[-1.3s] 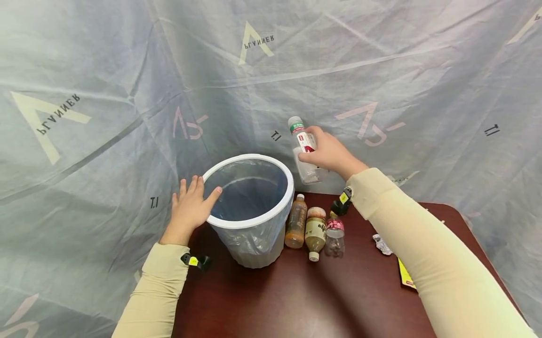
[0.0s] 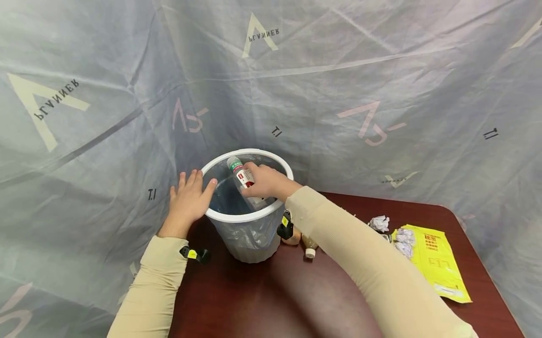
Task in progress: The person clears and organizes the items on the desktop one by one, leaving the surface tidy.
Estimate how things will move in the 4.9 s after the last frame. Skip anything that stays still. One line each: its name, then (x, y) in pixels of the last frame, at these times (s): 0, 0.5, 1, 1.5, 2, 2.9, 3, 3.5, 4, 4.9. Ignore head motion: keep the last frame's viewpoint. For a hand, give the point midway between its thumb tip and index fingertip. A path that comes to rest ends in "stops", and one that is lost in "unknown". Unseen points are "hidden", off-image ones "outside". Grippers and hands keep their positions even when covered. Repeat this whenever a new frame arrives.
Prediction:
clear bottle with white, red and green label: (246, 180) (243, 187) (244, 205) stops
yellow snack bag: (433, 262) (433, 262) (433, 262) (433, 262) (433, 262) (433, 262) (433, 262) (433, 262) (425, 256) (427, 248)
right hand: (243, 178) (240, 187) (247, 170) (283, 145) (367, 147) (445, 208) (447, 215) (456, 242) (448, 259) (447, 243)

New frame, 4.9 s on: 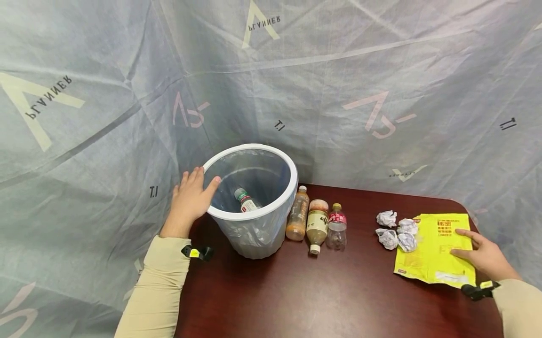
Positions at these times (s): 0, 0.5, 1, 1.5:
yellow snack bag: (437, 250) (446, 243) (449, 215) (418, 168)
right hand: (457, 239) (474, 220) (477, 191) (445, 148)

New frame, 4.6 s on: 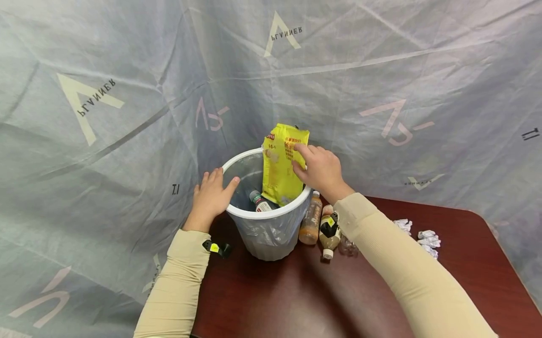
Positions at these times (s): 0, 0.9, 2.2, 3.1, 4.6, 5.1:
yellow snack bag: (284, 164) (284, 188) stops
small cola bottle with red label and yellow cap: (348, 245) (348, 245) (348, 245) (352, 232) (349, 168) (326, 149)
right hand: (295, 154) (305, 142) (368, 188) (350, 221) (344, 158) (321, 140)

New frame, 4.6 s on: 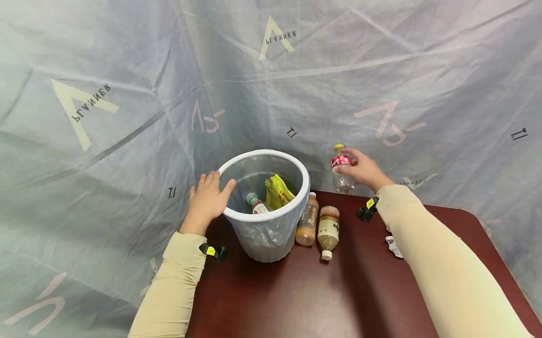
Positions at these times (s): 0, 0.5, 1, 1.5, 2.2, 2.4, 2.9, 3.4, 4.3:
small cola bottle with red label and yellow cap: (343, 169) (321, 151) (294, 149) (281, 163) (268, 195) stops
right hand: (339, 159) (316, 142) (287, 140) (273, 159) (280, 155) (290, 148) (327, 161) (338, 188) (331, 215)

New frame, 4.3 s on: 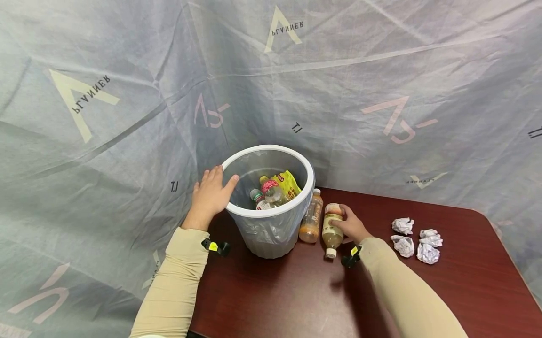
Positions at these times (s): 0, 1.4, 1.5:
beige drink bottle with cream label: (333, 229) (337, 164) hidden
right hand: (335, 213) (337, 144) unknown

